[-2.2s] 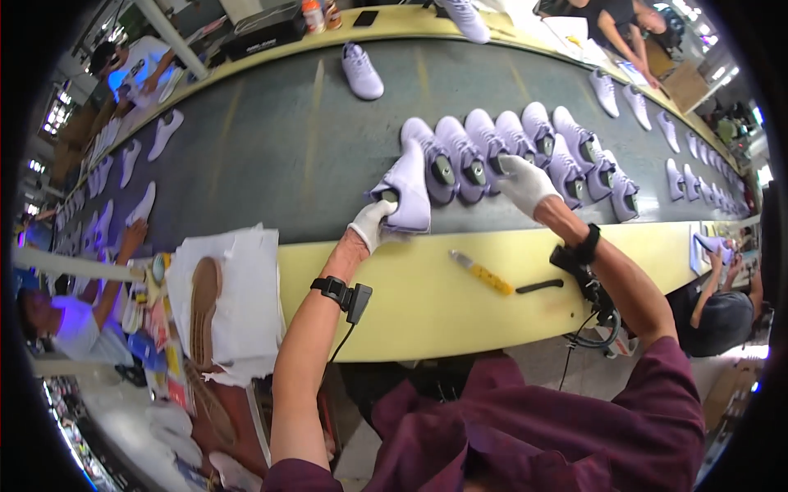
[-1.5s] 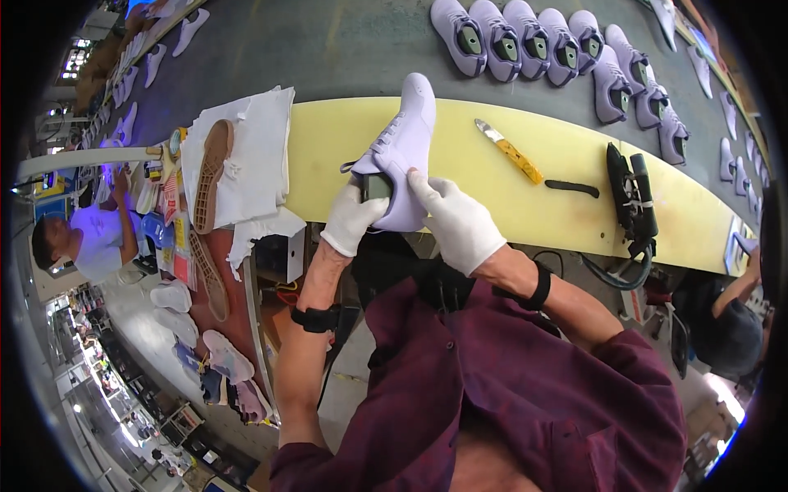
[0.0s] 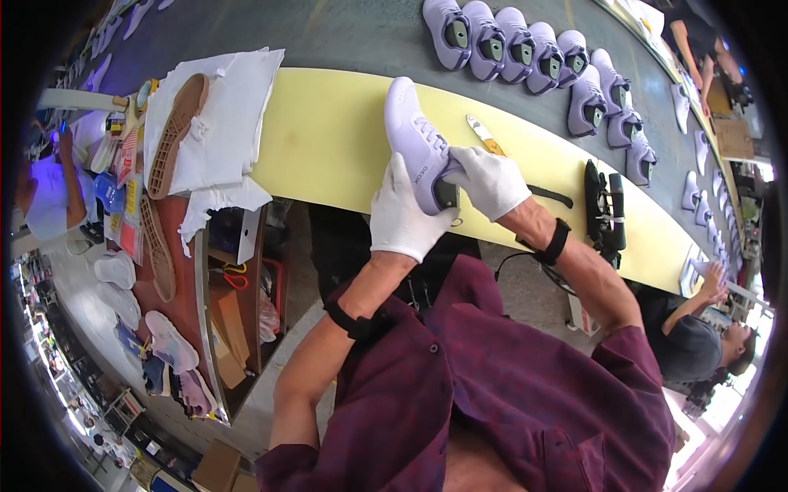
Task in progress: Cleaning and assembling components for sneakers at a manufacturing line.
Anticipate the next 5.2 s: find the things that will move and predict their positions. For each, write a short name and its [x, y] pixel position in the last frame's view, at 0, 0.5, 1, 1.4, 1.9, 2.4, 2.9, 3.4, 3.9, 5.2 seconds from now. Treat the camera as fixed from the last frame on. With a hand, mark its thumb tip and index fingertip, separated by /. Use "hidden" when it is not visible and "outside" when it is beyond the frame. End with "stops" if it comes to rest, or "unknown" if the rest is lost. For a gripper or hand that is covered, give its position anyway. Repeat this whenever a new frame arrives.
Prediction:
lavender sneaker: [419, 145] [390, 136] [400, 134] [397, 152] [423, 141] [425, 143] [457, 149] [400, 143] [384, 147] [384, 147]
black handheld iron: [605, 209] [605, 209] [605, 209] [605, 209] [605, 209] [605, 209] [589, 224] [587, 192] [607, 206] hidden
white tissue paper piece: [222, 203] [222, 203] [222, 203] [222, 203] [222, 203] [222, 203] [222, 203] [222, 203] [222, 203] [201, 218]
left hand: [448, 211]/[392, 154] [427, 184]/[379, 155] [415, 185]/[377, 155] [404, 191]/[403, 188] [405, 160]/[411, 170] [390, 144]/[433, 150] [437, 152]/[464, 154] [385, 180]/[413, 167] [421, 220]/[438, 240] [213, 233]/[233, 228]
right hand: [452, 176]/[454, 159] [426, 184]/[420, 171] [422, 184]/[417, 177] [442, 206]/[441, 181] [424, 201]/[448, 158] [617, 163]/[640, 154] [565, 236]/[587, 223] [571, 175]/[590, 167] [608, 164]/[617, 164] [213, 221]/[199, 218]

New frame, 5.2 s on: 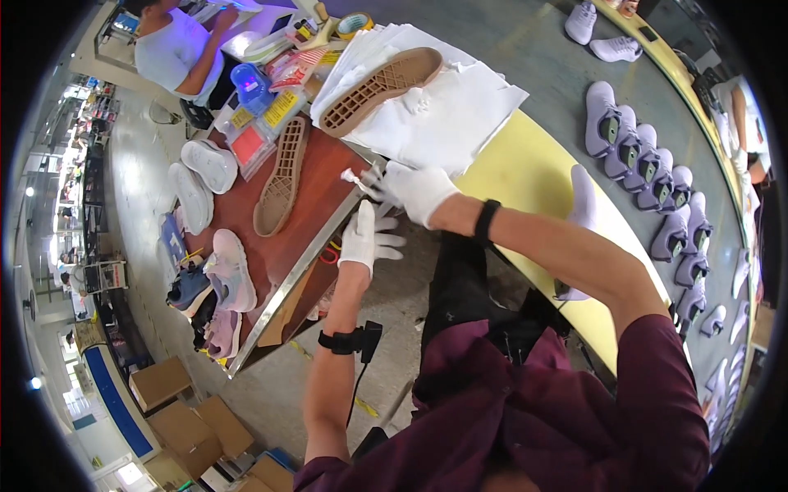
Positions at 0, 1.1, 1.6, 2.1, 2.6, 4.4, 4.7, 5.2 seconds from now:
lavender sneaker: [581, 209] [581, 209] [581, 209] [581, 209] [581, 209] [604, 245] stops
yellow-handled knife: [628, 276] [628, 276] [628, 276] [628, 276] [628, 276] [590, 285] [597, 275] [598, 260]
white tissue paper piece: [369, 182] [567, 301] [549, 368] [576, 306] [543, 308] [582, 273] [597, 257] hidden
torn white paper scrap: hidden hidden hidden [440, 241] [325, 163] [367, 176] stops
left hand: [371, 203]/[382, 208] [533, 330]/[536, 316] [555, 356]/[559, 343] [446, 209]/[439, 220] [314, 152]/[284, 135] [571, 263]/[590, 209] [569, 252]/[587, 213] [566, 249]/[583, 214]
right hand: [389, 195]/[378, 183] [569, 333]/[573, 324] [570, 351]/[576, 346] [617, 282]/[605, 294] [571, 295]/[564, 291] [591, 298]/[590, 299] [596, 282]/[593, 286] [593, 257]/[588, 264]

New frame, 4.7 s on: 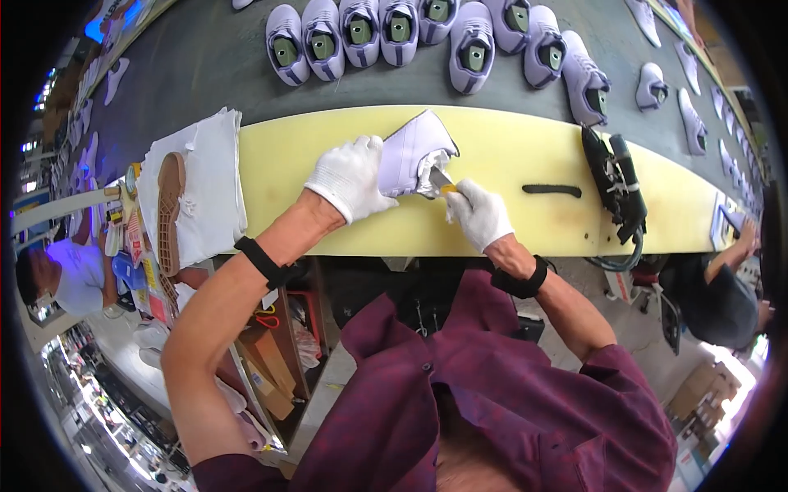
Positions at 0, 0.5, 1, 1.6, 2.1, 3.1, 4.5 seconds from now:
yellow-handled knife: [447, 187] [431, 173] [440, 177] [437, 178] [420, 186] [429, 176] [424, 198]
right hand: [450, 195]/[454, 199] [417, 179]/[427, 185] [445, 187]/[447, 203] [436, 183]/[444, 185] [411, 188]/[414, 212] [436, 180]/[434, 202] [423, 190]/[426, 210]

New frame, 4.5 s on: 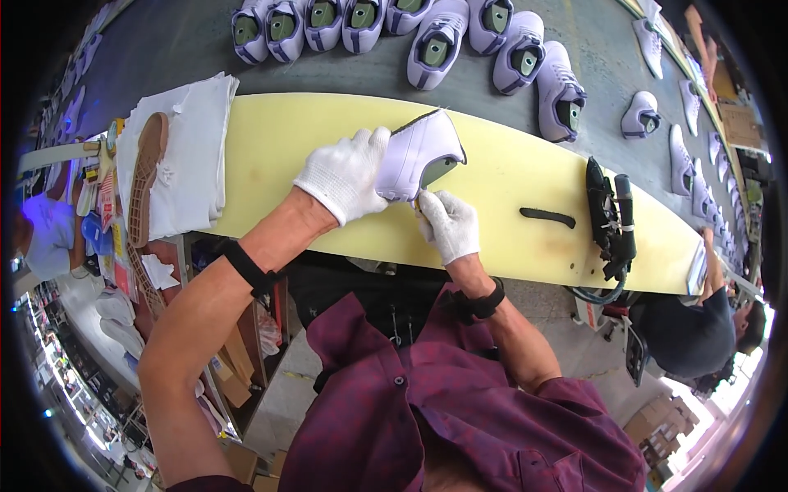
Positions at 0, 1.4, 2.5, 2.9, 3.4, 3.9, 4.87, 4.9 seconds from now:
lavender sneaker: [416, 156] [408, 160] [400, 173] [384, 182] [388, 171] [400, 169] [335, 151] [331, 149]
black handheld iron: [611, 215] [611, 215] [590, 210] [427, 170] [472, 167] [437, 214] [617, 211] [617, 211]
yellow-handled knife: [421, 205] [456, 197] [505, 167] stops
left hand: [381, 187]/[381, 133] [409, 160]/[399, 128] [375, 224]/[355, 179] [374, 225]/[355, 188] [373, 226]/[351, 188] [368, 228]/[349, 187] [305, 172]/[285, 157] [338, 184]/[317, 169]
right hand: [420, 196]/[419, 217] [461, 210]/[457, 227] [575, 189]/[589, 187] [394, 161]/[425, 149] [434, 146]/[466, 147] [413, 230]/[440, 223] [385, 176]/[384, 130] [380, 186]/[380, 144]

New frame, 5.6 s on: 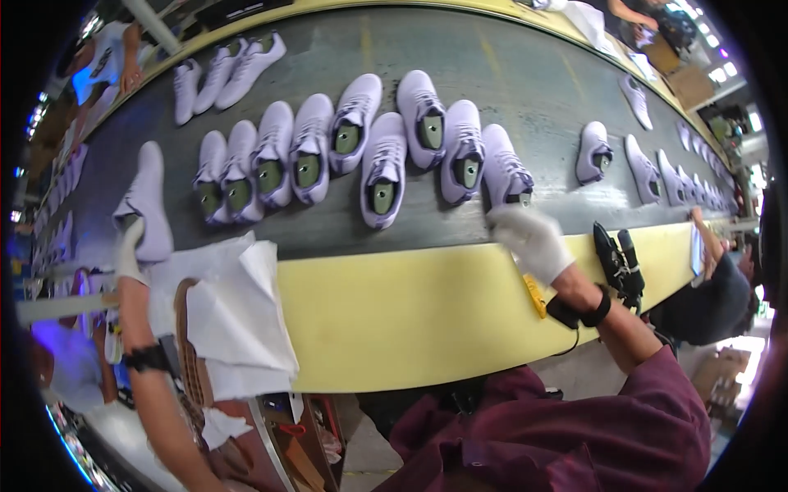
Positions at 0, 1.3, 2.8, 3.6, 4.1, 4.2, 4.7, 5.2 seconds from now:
lavender sneaker: [212, 178] [212, 178] [348, 201] [424, 299] [431, 293] [429, 290] [435, 302] [458, 329]
lavender sneaker: [384, 171] [502, 117] stops
lavender sneaker: [422, 118] [528, 96] stops
lavender sneaker: [463, 151] [549, 140] stops
lavender sneaker: [506, 170] [578, 142] [567, 163] stops
left hand: [157, 211]/[167, 205] [521, 153]/[486, 123] [317, 225]/[334, 215] [427, 340]/[389, 318] [443, 344]/[410, 325] [444, 343]/[410, 325] [455, 343]/[414, 324] [448, 339]/[473, 319]
right hand: [499, 235]/[495, 216] [576, 155]/[584, 139] [503, 177]/[495, 173] [499, 352]/[496, 347] [446, 334]/[438, 324] [438, 334]/[431, 328] [466, 340]/[455, 329] [493, 339]/[484, 330]

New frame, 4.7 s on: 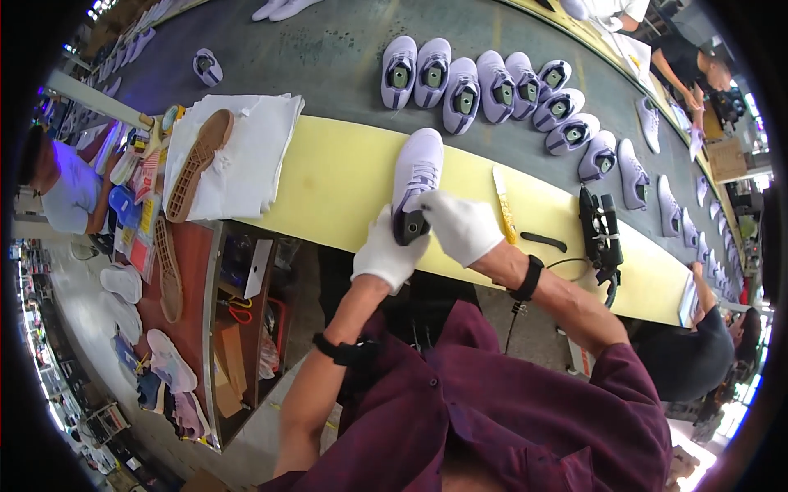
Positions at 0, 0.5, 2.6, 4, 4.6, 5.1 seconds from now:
lavender sneaker: [416, 182] [428, 211] [414, 193] [404, 195] [408, 193] [346, 125]
black handheld iron: [601, 230] [601, 230] [522, 251] [425, 209] [587, 222] [594, 229]
left hand: [423, 235]/[391, 211] [416, 205]/[446, 207] [383, 251]/[379, 255] [397, 244]/[385, 247] [412, 231]/[391, 214] [330, 124]/[331, 127]
right hand: [433, 216]/[425, 201] [461, 252]/[455, 244] [504, 259]/[523, 254] [416, 239]/[440, 228] [573, 220]/[583, 228] [589, 188]/[596, 175]

